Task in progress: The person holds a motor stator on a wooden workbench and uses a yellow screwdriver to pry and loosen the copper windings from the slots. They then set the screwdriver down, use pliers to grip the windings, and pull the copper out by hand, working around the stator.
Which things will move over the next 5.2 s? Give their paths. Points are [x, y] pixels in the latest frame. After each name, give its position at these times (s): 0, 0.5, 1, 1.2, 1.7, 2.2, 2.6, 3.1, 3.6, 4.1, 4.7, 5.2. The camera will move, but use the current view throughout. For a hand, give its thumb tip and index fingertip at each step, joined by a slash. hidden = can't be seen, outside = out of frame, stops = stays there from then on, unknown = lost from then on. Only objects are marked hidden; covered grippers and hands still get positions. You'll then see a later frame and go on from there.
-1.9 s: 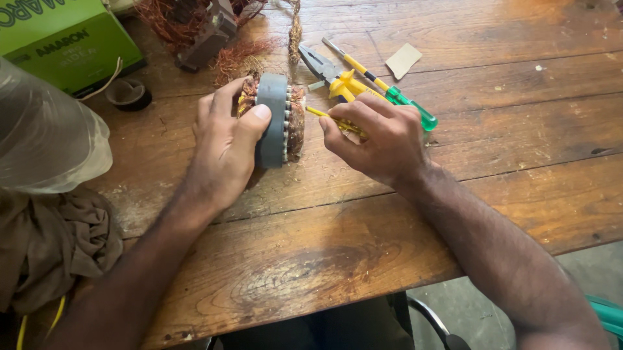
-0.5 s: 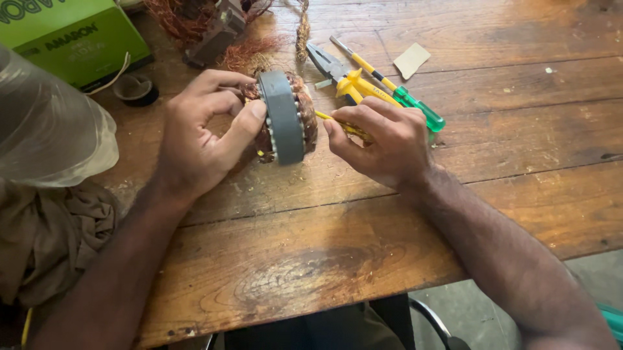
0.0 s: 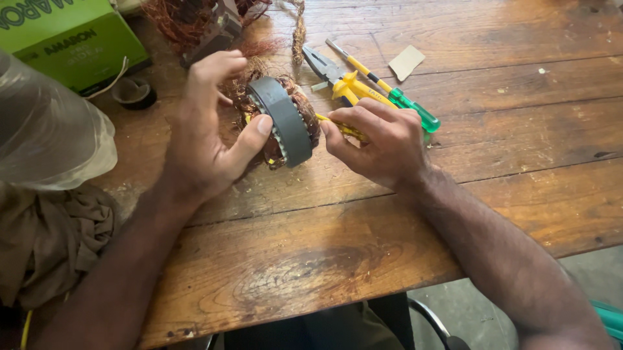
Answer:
small yellow screwdriver: [346, 128] [346, 130] [346, 130] [346, 130] [346, 131] [347, 112] [347, 111] [348, 111] [348, 110] [352, 110] [352, 111] [345, 115]
left hand: [260, 122]/[238, 69] [270, 133]/[265, 75] [271, 132]/[265, 74] [272, 130]/[265, 72] [267, 129]/[266, 73] [287, 142]/[258, 71] [285, 149]/[264, 73] [288, 141]/[264, 66] [290, 145]/[274, 75] [292, 155]/[279, 72] [287, 134]/[264, 90] [276, 143]/[269, 114]
right hand: [326, 125]/[334, 118] [327, 126]/[332, 120] [325, 127]/[333, 120] [325, 127]/[332, 120] [325, 127]/[334, 120] [336, 108]/[345, 104] [338, 107]/[344, 102] [337, 106]/[343, 102] [338, 106]/[344, 103] [341, 106]/[347, 103] [341, 106]/[347, 101] [335, 109]/[340, 108]

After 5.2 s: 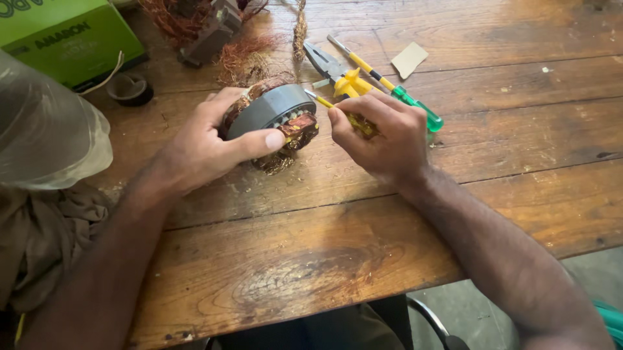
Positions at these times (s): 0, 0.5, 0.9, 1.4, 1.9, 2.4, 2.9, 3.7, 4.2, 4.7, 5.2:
grey motor stator with copper windings: [272, 119] [266, 125] [259, 126] [258, 127] [264, 126] [264, 124] [264, 122] [263, 121] [263, 121] [264, 120] [259, 110]
small yellow screwdriver: [345, 115] [339, 118] [336, 118] [334, 118] [336, 117] [340, 116] [328, 144] [327, 153] stops
yellow-handled pliers: [348, 83] [348, 83] [348, 83] [348, 83] [348, 83] [348, 83] [348, 83] [345, 79] [339, 75] [366, 42] [374, 34]
green-handled screwdriver: [386, 84] [386, 84] [386, 84] [386, 84] [386, 84] [386, 84] [386, 84] [377, 62] [388, 78] stops
left hand: [274, 143]/[266, 113] [279, 153]/[259, 92] [277, 156]/[260, 100] [275, 155]/[266, 114] [289, 153]/[282, 116] [288, 149]/[279, 105] [284, 148]/[265, 101] [275, 144]/[275, 112] [274, 142]/[272, 103] [276, 142]/[277, 109] [263, 115]/[272, 98]
right hand: [335, 109]/[340, 108] [329, 116]/[335, 113] [328, 117]/[335, 113] [327, 119]/[334, 118] [328, 121]/[334, 118] [331, 120]/[335, 117] [326, 126]/[336, 121] [366, 123]/[381, 109] [347, 115]/[364, 97] [386, 75]/[394, 80] [374, 71]/[383, 81]

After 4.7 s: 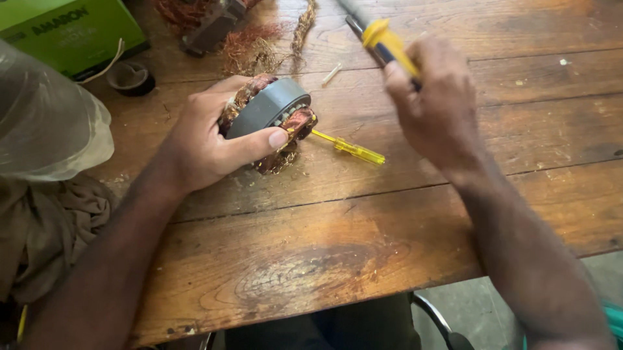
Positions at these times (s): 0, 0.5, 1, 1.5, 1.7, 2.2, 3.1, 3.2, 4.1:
grey motor stator with copper windings: [268, 117] [263, 106] [243, 94] [250, 96] [255, 96] [261, 97] [268, 102] [268, 102] [254, 90]
yellow-handled pliers: [377, 34] [387, 26] [362, 66] [365, 89] [350, 97] [333, 130] [322, 137] [322, 137] [323, 127]
left hand: [280, 141]/[282, 105] [267, 112]/[277, 93] [239, 83]/[255, 69] [256, 101]/[252, 67] [264, 106]/[254, 68] [269, 110]/[256, 62] [285, 116]/[263, 60] [284, 117]/[267, 59] [265, 76]/[268, 75]
right hand: [397, 69]/[405, 74] [385, 65]/[394, 76] [404, 79]/[402, 75] [390, 78]/[396, 79] [382, 88]/[383, 94] [369, 169]/[351, 161] [351, 171]/[353, 173] [346, 170]/[348, 174] [343, 165]/[356, 141]

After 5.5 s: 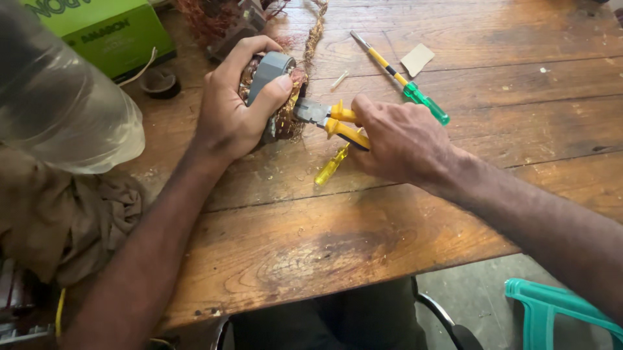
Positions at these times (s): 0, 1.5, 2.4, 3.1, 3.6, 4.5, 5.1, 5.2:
grey motor stator with copper windings: [273, 94] [275, 102] [257, 106] [264, 104] [268, 102] stops
yellow-handled pliers: [335, 119] [396, 72] stops
green-handled screwdriver: [401, 80] [405, 69] [412, 63] stops
left hand: [284, 81]/[277, 54] [281, 123]/[280, 81] [272, 130]/[261, 79] [285, 126]/[285, 94] [289, 124]/[292, 106] [301, 128]/[286, 85] [299, 120]/[296, 97] [299, 121]/[296, 97]
right hand: [349, 143]/[367, 122] [388, 90]/[409, 77] [316, 128]/[319, 92] [316, 131]/[316, 96] [316, 130]/[318, 95] stops

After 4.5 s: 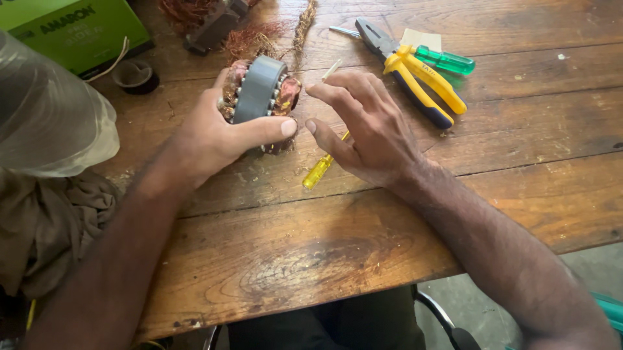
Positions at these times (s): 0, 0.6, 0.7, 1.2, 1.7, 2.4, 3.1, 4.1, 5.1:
left hand: [290, 126]/[276, 78] [287, 118]/[286, 91] [287, 118]/[286, 91] [286, 118]/[283, 88] [293, 123]/[277, 75] [288, 114]/[282, 79] [287, 115]/[278, 79] [291, 112]/[286, 83] [290, 109]/[285, 86]

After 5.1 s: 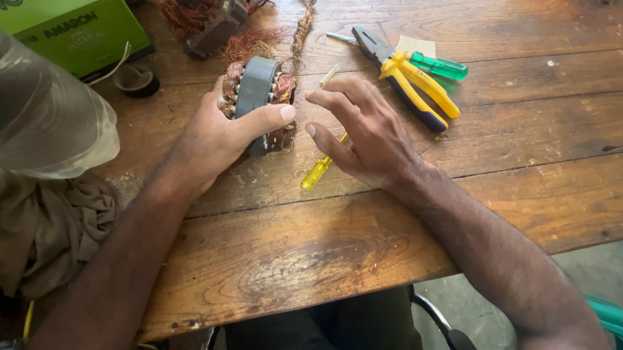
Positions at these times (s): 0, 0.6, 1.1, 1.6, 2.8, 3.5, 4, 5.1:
grey motor stator with copper windings: [257, 102] [257, 102] [273, 123] [273, 121] [276, 116] stops
left hand: [288, 112]/[284, 90] [287, 116]/[280, 90] [292, 145]/[294, 110] [295, 143]/[291, 103] [297, 134]/[299, 103] [287, 112]/[292, 99] [289, 117]/[292, 98] [286, 111]/[295, 100]
right hand: [311, 128]/[312, 97] [308, 133]/[312, 113] [288, 172]/[295, 125] [287, 173]/[288, 126] [282, 182]/[289, 127] [274, 188]/[279, 111] [274, 191]/[277, 109] [275, 180]/[277, 122]

